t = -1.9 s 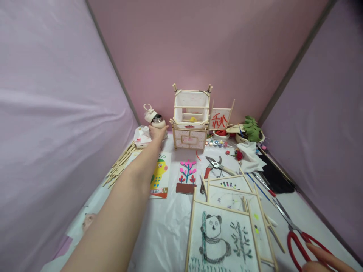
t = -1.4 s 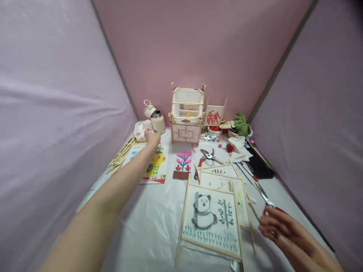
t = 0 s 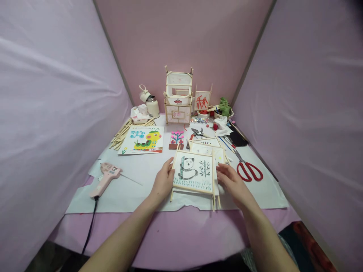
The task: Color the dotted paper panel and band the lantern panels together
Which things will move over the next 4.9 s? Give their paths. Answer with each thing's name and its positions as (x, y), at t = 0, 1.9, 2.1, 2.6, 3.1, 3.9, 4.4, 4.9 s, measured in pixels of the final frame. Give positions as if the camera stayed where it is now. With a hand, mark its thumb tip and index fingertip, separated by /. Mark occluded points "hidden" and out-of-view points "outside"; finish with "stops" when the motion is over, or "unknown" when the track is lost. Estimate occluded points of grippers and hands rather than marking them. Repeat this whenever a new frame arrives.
panda drawing panel: (194, 172) (151, 150) (150, 147) (151, 144) (152, 146) (140, 142) (147, 144) (169, 141)
bird drawing panel: hidden (166, 150) (165, 150) (171, 153) (169, 149) (159, 160) (166, 169) (190, 167)
dotted paper panel: (212, 155) (212, 155) (212, 155) (212, 155) (212, 155) (216, 141) stops
left hand: (175, 170)/(174, 158) (142, 145)/(141, 140) (137, 150)/(133, 140) (162, 166)/(160, 152) (169, 166)/(163, 153) (146, 161)/(144, 158) (145, 172)/(144, 165) (169, 169)/(167, 164)
right hand: (218, 172)/(218, 166) (160, 178)/(162, 181) (159, 176)/(161, 182) (165, 177)/(167, 180) (168, 175)/(167, 176) (201, 159)/(194, 158) (185, 153)/(182, 151) (212, 157)/(210, 157)

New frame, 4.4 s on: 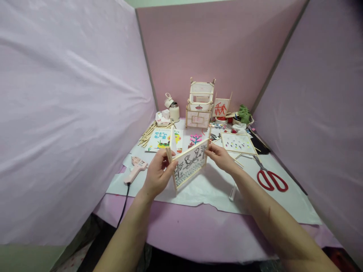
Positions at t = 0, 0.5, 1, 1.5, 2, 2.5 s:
panda drawing panel: (172, 142) (189, 142) (187, 141) (188, 138) stops
bird drawing panel: (190, 163) (212, 164) (211, 165) (208, 162) stops
left hand: (176, 162)/(175, 156) (196, 161)/(193, 158) (196, 160)/(195, 157) (190, 153)/(190, 151) (188, 154)/(185, 151) (190, 152)/(186, 151)
right hand: (206, 151)/(203, 150) (232, 158)/(230, 158) (231, 161)/(231, 160) (229, 161)/(228, 160) (230, 164)/(227, 163) (229, 164)/(227, 163)

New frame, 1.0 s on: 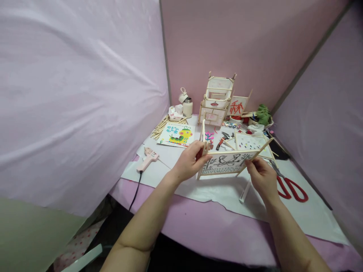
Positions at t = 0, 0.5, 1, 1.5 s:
left hand: (211, 156)/(210, 152) (206, 148)/(205, 146) (203, 149)/(199, 145) (205, 147)/(201, 145)

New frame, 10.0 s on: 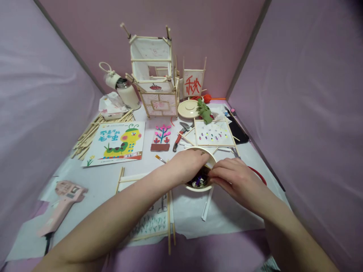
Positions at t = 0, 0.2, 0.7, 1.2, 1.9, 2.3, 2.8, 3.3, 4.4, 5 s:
bunch of pens and brushes: (173, 162) (174, 162) (174, 162) hidden hidden hidden (177, 180) (181, 159) (179, 160) (179, 163)
single black rubber band: hidden hidden hidden hidden hidden hidden (222, 170) (218, 195) stops
left hand: (205, 168)/(205, 164) (204, 164)/(203, 161) (201, 161)/(201, 160) (201, 163)/(202, 160) (201, 163)/(200, 159) (197, 159)/(201, 153) (197, 176)/(195, 178) (204, 174)/(202, 175) (203, 168)/(206, 166) (205, 151)/(205, 156)
right hand: (212, 179)/(210, 180) (212, 177)/(212, 182) (197, 174)/(191, 179) (200, 173)/(199, 176) (203, 169)/(199, 174) (209, 163)/(207, 166) (228, 171)/(226, 172) (222, 194)/(220, 198) (227, 176)/(223, 176) (210, 166)/(209, 172)

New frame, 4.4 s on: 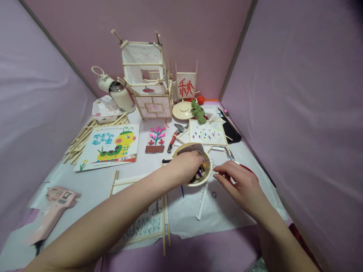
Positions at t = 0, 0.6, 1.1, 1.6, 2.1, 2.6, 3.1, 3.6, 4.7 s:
bunch of black rubber bands: hidden hidden hidden (203, 161) (199, 163) (195, 165) (195, 176) (223, 196) (225, 197)
left hand: (196, 168)/(199, 166) (197, 151)/(198, 156) (195, 151)/(193, 156) (194, 158)/(194, 160) (198, 160)/(205, 156) (189, 157)/(201, 156) (185, 159)/(204, 168) (224, 189)/(229, 184) (187, 186)/(184, 191)
right hand: (218, 174)/(214, 175) (203, 166)/(203, 172) (199, 168)/(198, 170) (207, 162)/(207, 166) (203, 171)/(200, 170) (208, 154)/(203, 156) (212, 155)/(204, 147) (235, 180)/(230, 176) (197, 175)/(195, 180)

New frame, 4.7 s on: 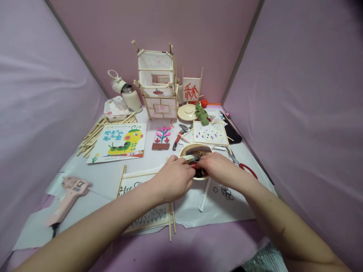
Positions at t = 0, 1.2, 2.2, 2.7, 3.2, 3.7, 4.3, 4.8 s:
left hand: (192, 177)/(190, 182) (193, 178)/(190, 177) (194, 164)/(191, 167) (199, 162)/(196, 165) (202, 157)/(201, 159) (208, 149)/(205, 150) (202, 157)/(203, 157) (173, 173)/(174, 171)
right hand: (201, 168)/(199, 173) (199, 165)/(199, 168) (222, 172)/(223, 176) (225, 185)/(223, 187) (228, 174)/(224, 173) (208, 150)/(202, 141) (231, 176)/(228, 180) (231, 177)/(222, 171)

